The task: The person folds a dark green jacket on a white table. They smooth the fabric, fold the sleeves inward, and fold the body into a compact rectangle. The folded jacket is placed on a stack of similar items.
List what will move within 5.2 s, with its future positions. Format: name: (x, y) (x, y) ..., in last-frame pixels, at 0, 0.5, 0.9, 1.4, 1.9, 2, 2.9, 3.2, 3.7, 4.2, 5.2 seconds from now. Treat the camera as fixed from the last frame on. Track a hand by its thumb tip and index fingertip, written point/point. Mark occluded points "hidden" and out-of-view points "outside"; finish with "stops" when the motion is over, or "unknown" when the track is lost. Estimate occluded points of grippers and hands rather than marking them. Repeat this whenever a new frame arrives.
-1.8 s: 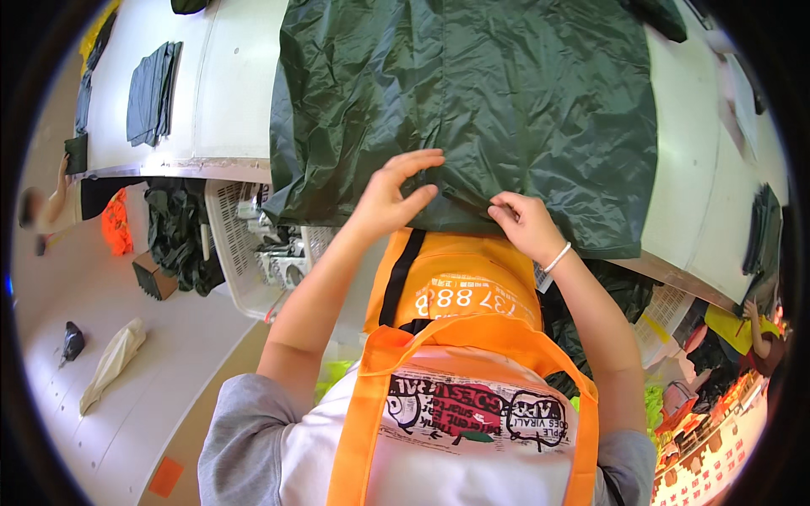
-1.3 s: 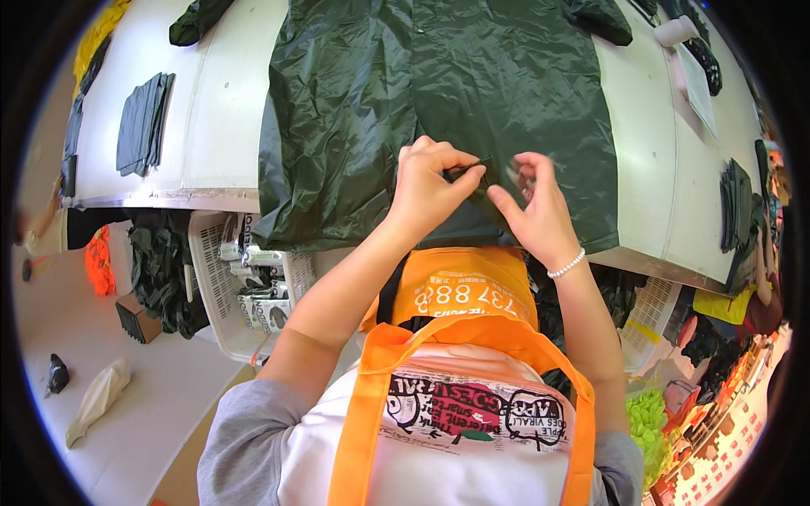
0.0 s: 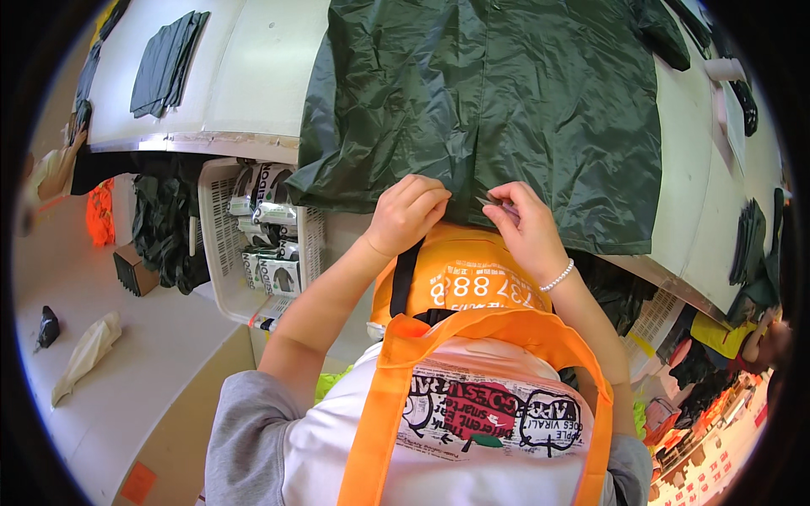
dark green jacket: (481, 95) (476, 100) (505, 105) (555, 121) (553, 57) (555, 57) (549, 58) (543, 106) (618, 348) (721, 423) (400, 31)
pink thread snips: (499, 204) (483, 204) (582, 224) (706, 177) (680, 198) (697, 201) (715, 217) stops
left hand: (441, 200)/(444, 195) (448, 207)/(447, 204) (434, 191)/(435, 190) (516, 188)/(525, 175) (604, 123)/(602, 85) (597, 140)/(596, 98) (595, 61)/(559, 47) (712, 237)/(705, 254) unknown
right hand: (488, 211)/(496, 198) (470, 210)/(479, 200) (580, 244)/(587, 208) (693, 162)/(687, 180) (671, 199)/(674, 188) (691, 201)/(694, 196) (607, 140)/(598, 81) (565, 155)/(554, 156) (632, 316)/(637, 308) unknown

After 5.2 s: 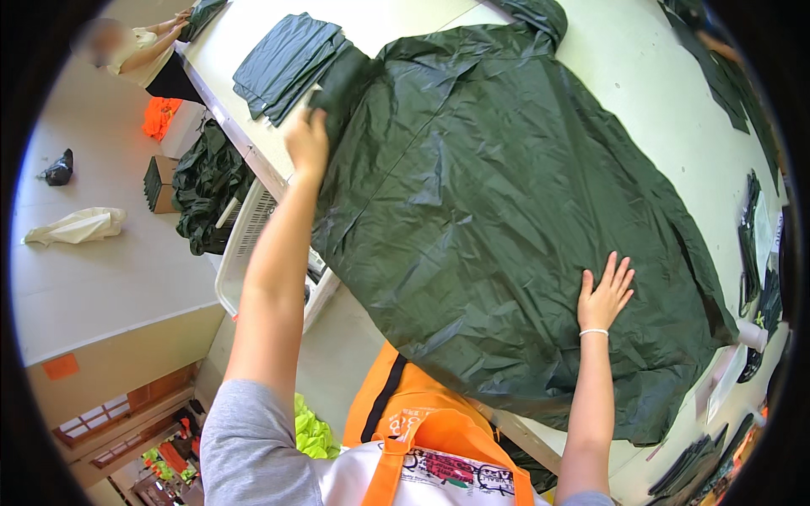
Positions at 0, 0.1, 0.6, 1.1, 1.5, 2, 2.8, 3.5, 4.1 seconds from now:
dark green jacket: (506, 228) (498, 227) (539, 261) (597, 320) (620, 375) (604, 356) (674, 424) (626, 342) (619, 380)
left hand: (324, 113)/(315, 110) (285, 101)/(267, 94) (347, 129)/(334, 102) (456, 321)/(473, 288) (462, 313)/(474, 285) (451, 317)/(460, 284) (728, 385)/(728, 377) (662, 319)/(678, 290) (648, 304)/(663, 277)
right hand: (588, 271)/(615, 253) (590, 264)/(618, 247) (609, 388)/(627, 382) (651, 410)/(660, 410) (614, 484)/(621, 478) (585, 474)/(578, 481) (703, 399)/(715, 401) (734, 312)/(731, 310) (611, 469)/(617, 470)

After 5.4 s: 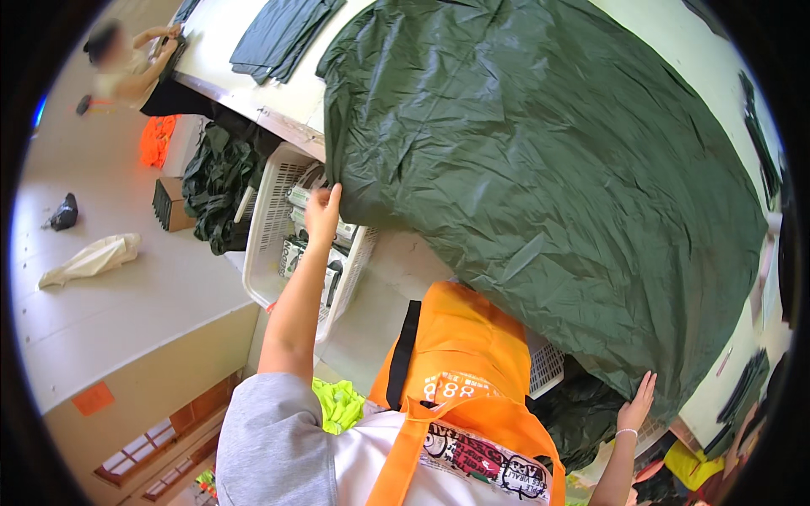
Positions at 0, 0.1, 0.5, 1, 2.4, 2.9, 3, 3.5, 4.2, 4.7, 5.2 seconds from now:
dark green jacket: (544, 177) (545, 174) (536, 165) (500, 132) (541, 177) (576, 110) (565, 144) (550, 105) (547, 107) (561, 111) (524, 110)
left hand: (339, 185)/(331, 196) (360, 161)/(343, 150) (401, 149)/(394, 148) (417, 160)/(403, 120) (326, 194)/(346, 197) outside outside (345, 89)/(332, 77) (351, 76)/(333, 69) (356, 74)/(338, 67) (353, 70)/(344, 70)
right hand: (633, 406)/(651, 372) (632, 402)/(653, 369) (601, 263)/(598, 239) (430, 148)/(427, 143) (613, 398)/(641, 373) (743, 302)/(744, 299) (744, 271)/(745, 261) (642, 257)/(659, 233) (579, 221)/(576, 235) (618, 172)/(616, 176) (359, 232)/(376, 239)

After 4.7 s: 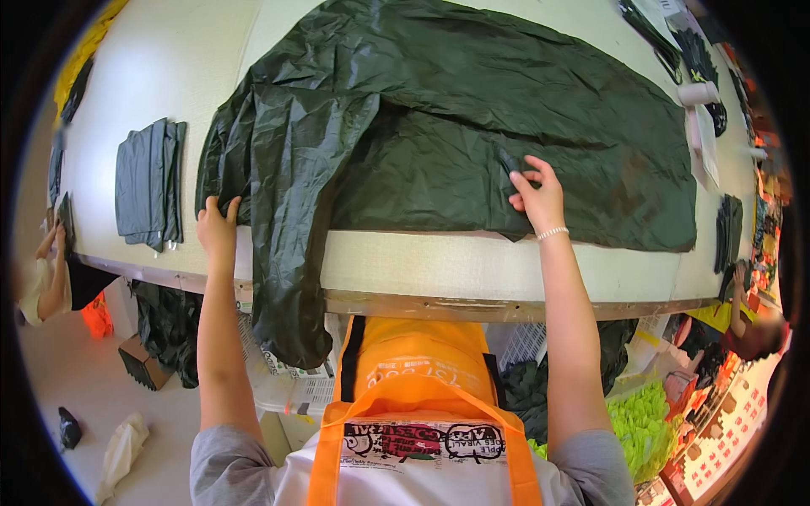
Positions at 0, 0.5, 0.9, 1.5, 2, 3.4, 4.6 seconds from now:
dark green jacket: (443, 139) (405, 147) (418, 147) (484, 133) (533, 129) (534, 175) (371, 194)
left hand: (236, 198)/(217, 200) (232, 197)/(223, 200) (237, 205)/(223, 203) (304, 191)/(310, 154) (433, 155)/(426, 106) (298, 204)/(288, 176) (363, 257)/(344, 212)
right hand: (521, 169)/(521, 171) (332, 353)/(345, 339) (383, 318)/(396, 319) (639, 194)/(637, 201) (646, 181)/(651, 173) (637, 238)/(640, 206) (409, 80)/(394, 67)

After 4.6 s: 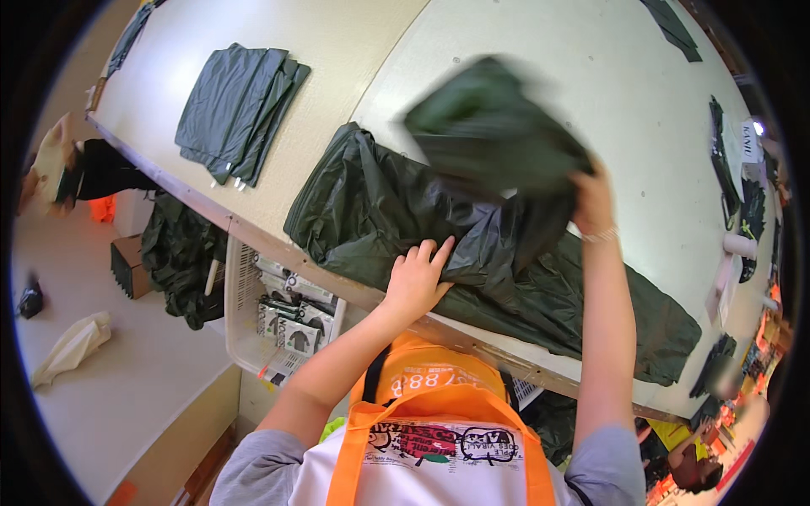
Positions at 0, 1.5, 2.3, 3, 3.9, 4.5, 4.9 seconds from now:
dark green jacket: (487, 240) (535, 287) (561, 321) (588, 296) (595, 303) (579, 289) (574, 290)
left hand: (444, 285)/(449, 240) (401, 270)/(436, 242) (355, 106)/(358, 106) (500, 207)/(487, 163) (451, 157)/(430, 122) unknown
right hand: (567, 167)/(558, 145) (652, 351)/(652, 352) outside (661, 330)/(656, 324) (642, 331)/(649, 318) (663, 301)/(655, 300) (664, 349)/(642, 366)

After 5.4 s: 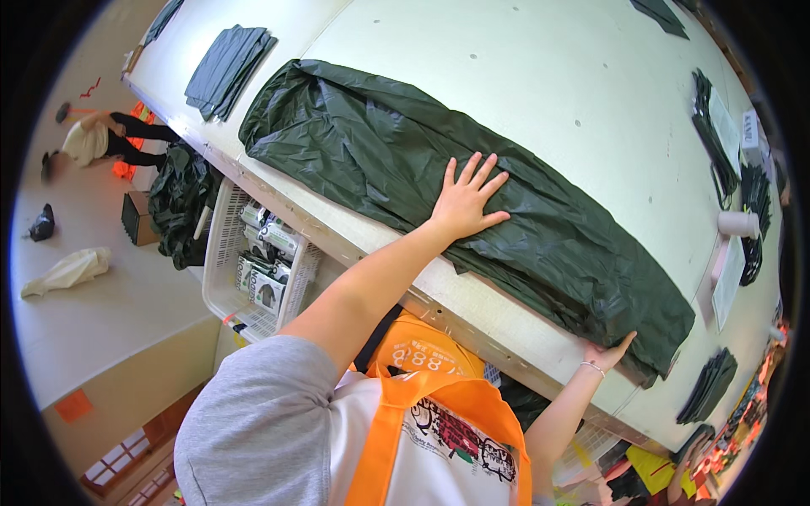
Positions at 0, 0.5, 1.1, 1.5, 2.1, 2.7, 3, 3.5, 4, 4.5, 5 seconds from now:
dark green jacket: (481, 209) (450, 168) (383, 135) (371, 150) (340, 146) (313, 120) (295, 115) (257, 95) (285, 107) (286, 103) (308, 119)
left hand: (507, 216)/(505, 174) (508, 209)/(516, 175) (492, 215)/(495, 186) (442, 276)/(444, 249) (420, 268)/(410, 293) (251, 133)/(260, 134) (252, 128)/(258, 129) (216, 119)/(238, 104) (238, 136)/(232, 136) (251, 126)/(253, 114) (248, 140)/(262, 131)
right hand: (635, 330)/(619, 317) (704, 209)/(693, 186) (463, 63)/(465, 49) (500, 134)/(517, 150) (384, 194)/(373, 161) (313, 54)/(330, 57) (294, 59)/(308, 60) (280, 39)/(284, 48) (309, 49)/(319, 43) (295, 60)/(286, 55) (305, 62)/(328, 60)

